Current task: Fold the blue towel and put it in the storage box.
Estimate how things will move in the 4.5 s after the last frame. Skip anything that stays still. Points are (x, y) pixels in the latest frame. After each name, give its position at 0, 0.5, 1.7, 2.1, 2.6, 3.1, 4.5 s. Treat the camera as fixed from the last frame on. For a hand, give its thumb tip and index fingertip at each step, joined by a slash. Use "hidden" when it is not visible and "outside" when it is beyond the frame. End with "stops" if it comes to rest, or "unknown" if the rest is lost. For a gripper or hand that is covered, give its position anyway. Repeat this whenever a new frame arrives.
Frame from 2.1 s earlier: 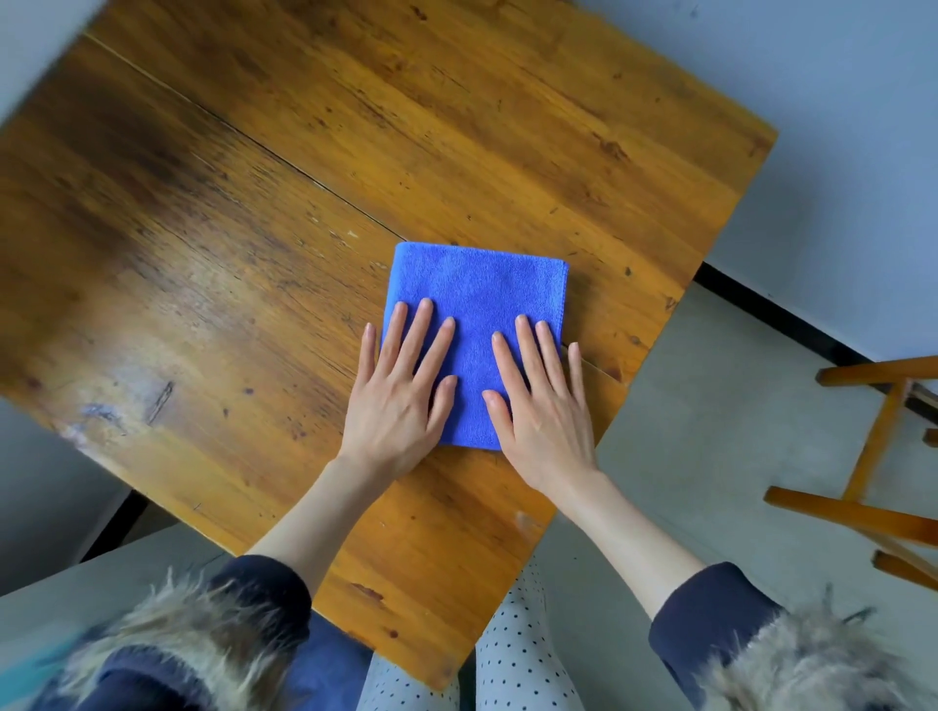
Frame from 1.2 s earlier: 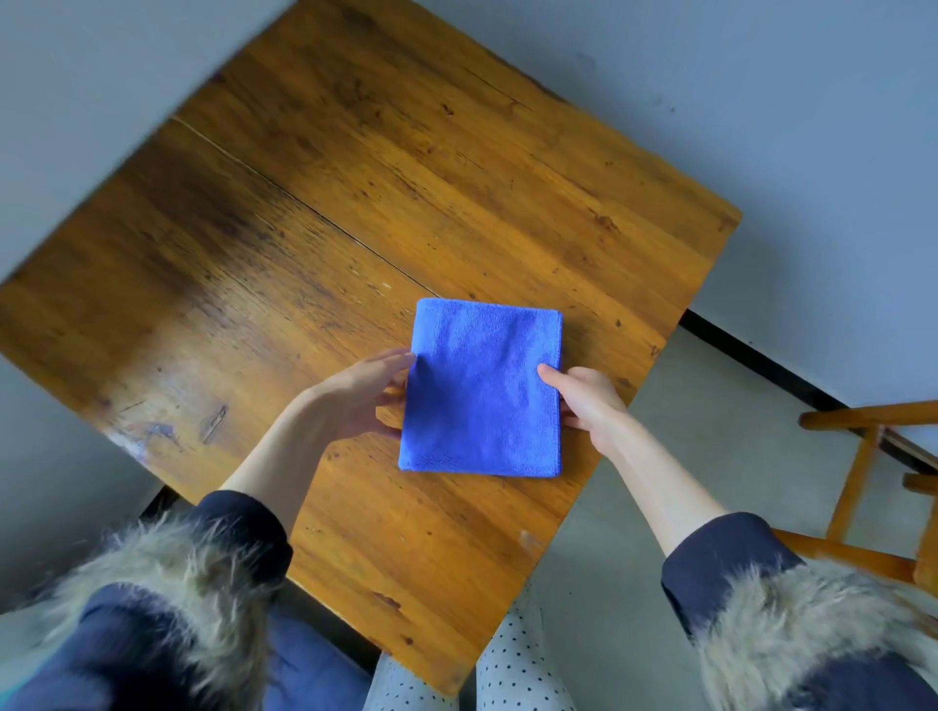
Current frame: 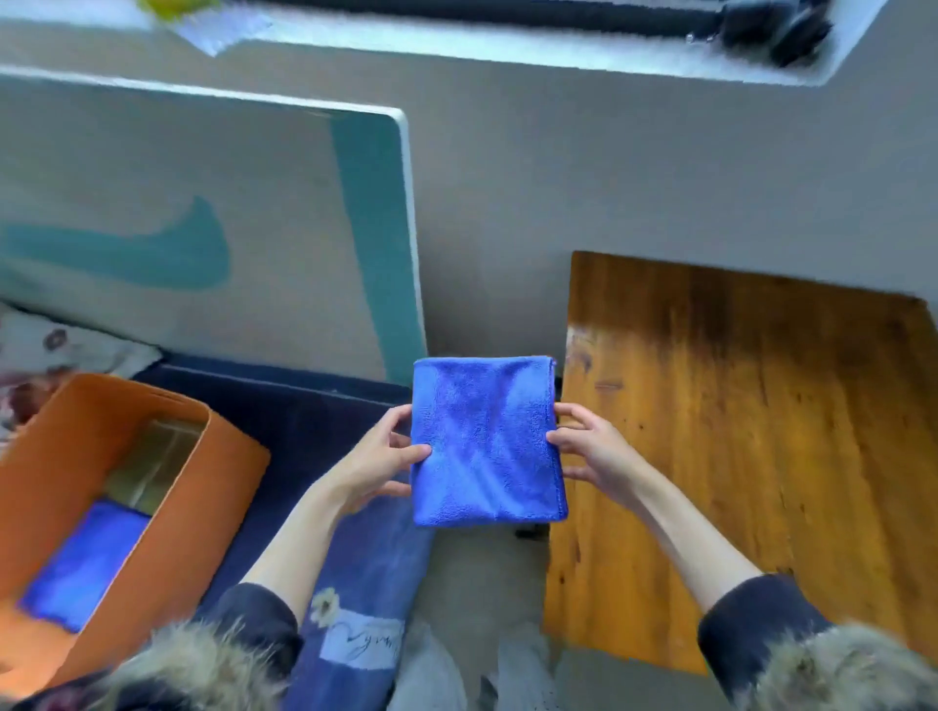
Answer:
blue towel: (487, 440) (169, 480) (87, 572) (95, 571) (95, 571) (95, 571) hidden
left hand: (429, 450)/(430, 411) (102, 526)/(91, 497) (36, 630)/outside (123, 600)/(41, 568) (133, 601)/(56, 573) (25, 551)/outside outside
right hand: (548, 439)/(538, 411) (206, 446)/(194, 430) (117, 528)/(117, 524) (149, 562)/(75, 550) (142, 566)/(74, 544) (73, 519)/(48, 480) outside

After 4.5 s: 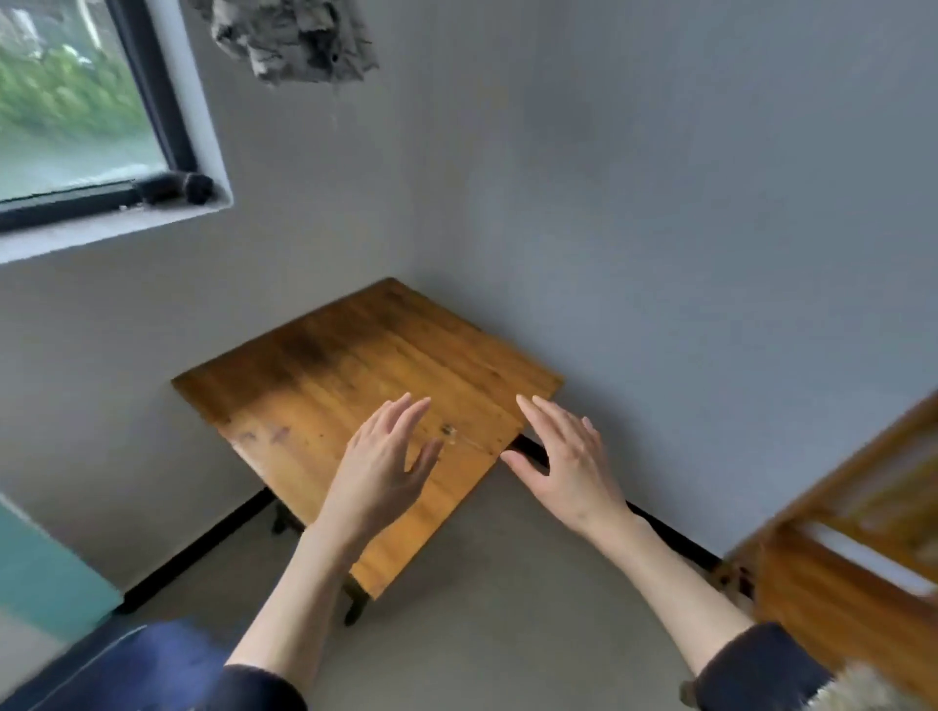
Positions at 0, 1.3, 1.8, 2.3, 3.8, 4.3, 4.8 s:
left hand: (442, 440)/(428, 395) outside outside outside outside outside outside
right hand: (507, 449)/(519, 392) outside outside outside outside outside outside

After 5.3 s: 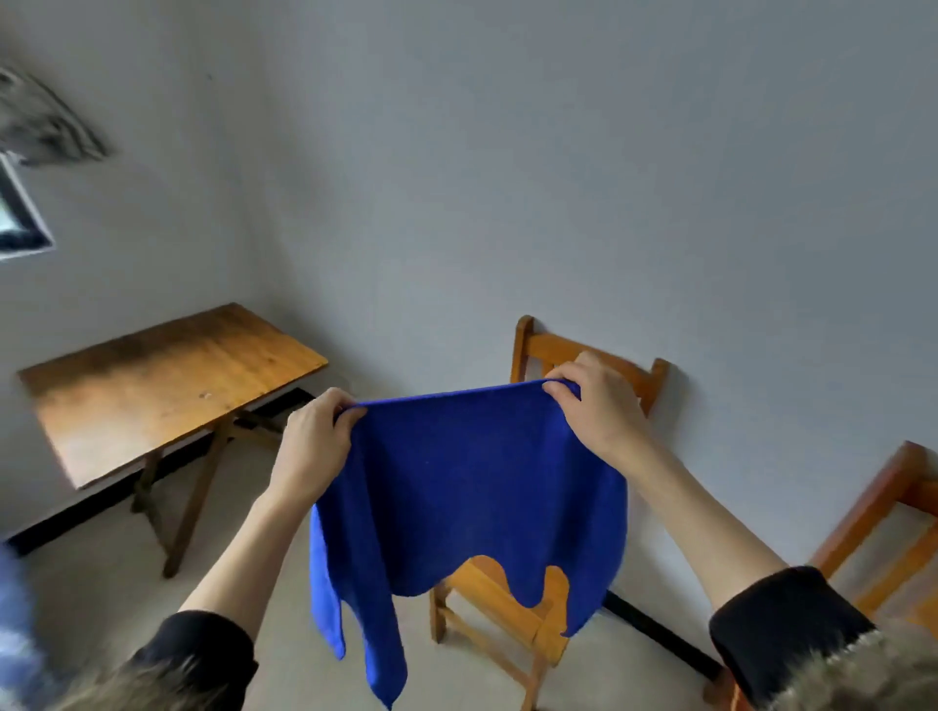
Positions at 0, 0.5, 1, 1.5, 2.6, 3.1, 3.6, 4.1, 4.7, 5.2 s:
blue towel with white tag: (466, 491) (157, 461) (98, 410) (134, 369) (143, 368) (146, 390) (132, 376) (117, 390) (127, 395) (127, 395)
left hand: (352, 402)/(359, 411) (0, 438)/outside outside (8, 381)/(9, 385) (63, 357)/(64, 361) (100, 417)/(93, 410) (27, 411)/(32, 408) outside (66, 408)/(63, 402) (163, 389)/(169, 384)
right hand: (548, 376)/(545, 381) (254, 333)/(269, 343) (187, 313)/(208, 326) (204, 304)/(217, 312) (189, 309)/(199, 313) (149, 379)/(154, 374) (124, 409)/(139, 401) (124, 408)/(137, 397) (120, 408)/(133, 398) (217, 366)/(230, 363)

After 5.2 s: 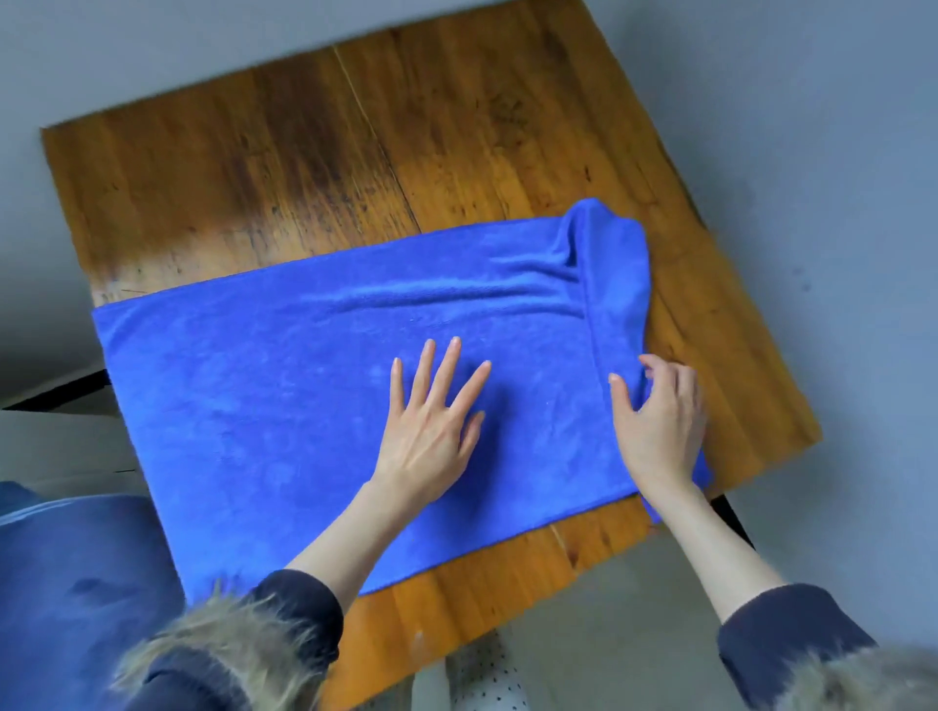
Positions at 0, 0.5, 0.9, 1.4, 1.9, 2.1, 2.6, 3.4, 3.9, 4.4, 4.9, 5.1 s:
blue towel with white tag: (388, 399) (430, 394) (467, 385) (519, 321) (617, 427) (641, 417) (577, 424) (449, 464) (437, 447) (513, 357) (514, 346) (513, 349)
left hand: (473, 411)/(477, 369) (524, 408)/(524, 367) (584, 346)/(602, 322) (748, 344)/(762, 347) (749, 200)/(749, 201) (751, 155)/(749, 158) (671, 164)/(684, 171) (215, 354)/(253, 353) (323, 448)/(354, 401) (376, 463)/(395, 418) (333, 442)/(352, 427) (313, 441)/(334, 444)
right hand: (614, 376)/(639, 362) (701, 363)/(697, 360) (748, 352)/(743, 359) (779, 385)/(772, 379) (926, 325)/(913, 327) outside (864, 380)/(858, 379) (356, 638)/(376, 628) (430, 536)/(511, 477) (564, 424)/(600, 349) (584, 530)/(590, 513) (613, 538)/(600, 523)

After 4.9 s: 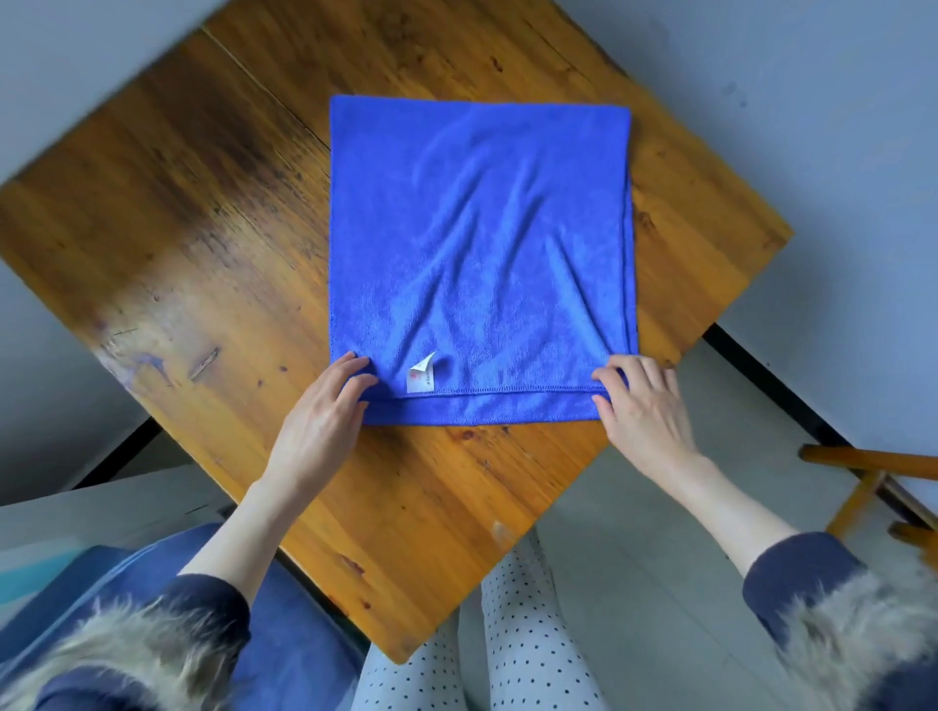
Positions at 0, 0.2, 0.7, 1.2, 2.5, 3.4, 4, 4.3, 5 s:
blue towel with white tag: (482, 261) (482, 264) (483, 267) (486, 260) hidden hidden hidden hidden outside
left hand: (354, 403)/(366, 384) (336, 407)/(355, 402) (360, 416)/(358, 401) (326, 414)/(357, 387) unknown
right hand: (602, 396)/(602, 379) (629, 393)/(613, 383) (611, 422)/(607, 400) (636, 391)/(611, 383) unknown

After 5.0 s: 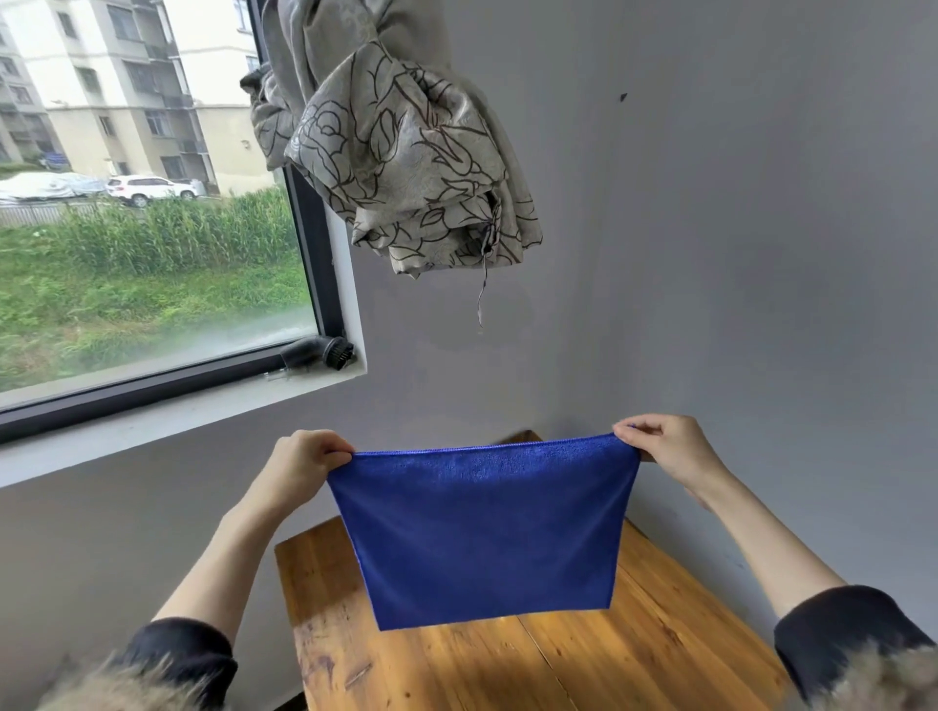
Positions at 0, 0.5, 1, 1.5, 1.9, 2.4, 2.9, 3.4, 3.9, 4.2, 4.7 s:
blue towel with white tag: (488, 535) (474, 487) (496, 682) outside outside outside outside outside outside outside outside
left hand: (341, 454)/(350, 457) (344, 425)/(355, 423) (357, 710)/outside outside (395, 695)/(392, 707) (404, 656)/(402, 667) (401, 648)/(399, 658) (403, 661)/(395, 641) (454, 701)/(448, 662) outside/(441, 693) (379, 710)/(363, 670)
right hand: (617, 433)/(610, 431) (605, 413)/(601, 415) (632, 670)/(632, 673) outside (616, 687)/(614, 691) (607, 648)/(600, 646) (602, 643)/(595, 639) (594, 646)/(597, 629) (559, 693)/(565, 656) outside/(511, 706) outside

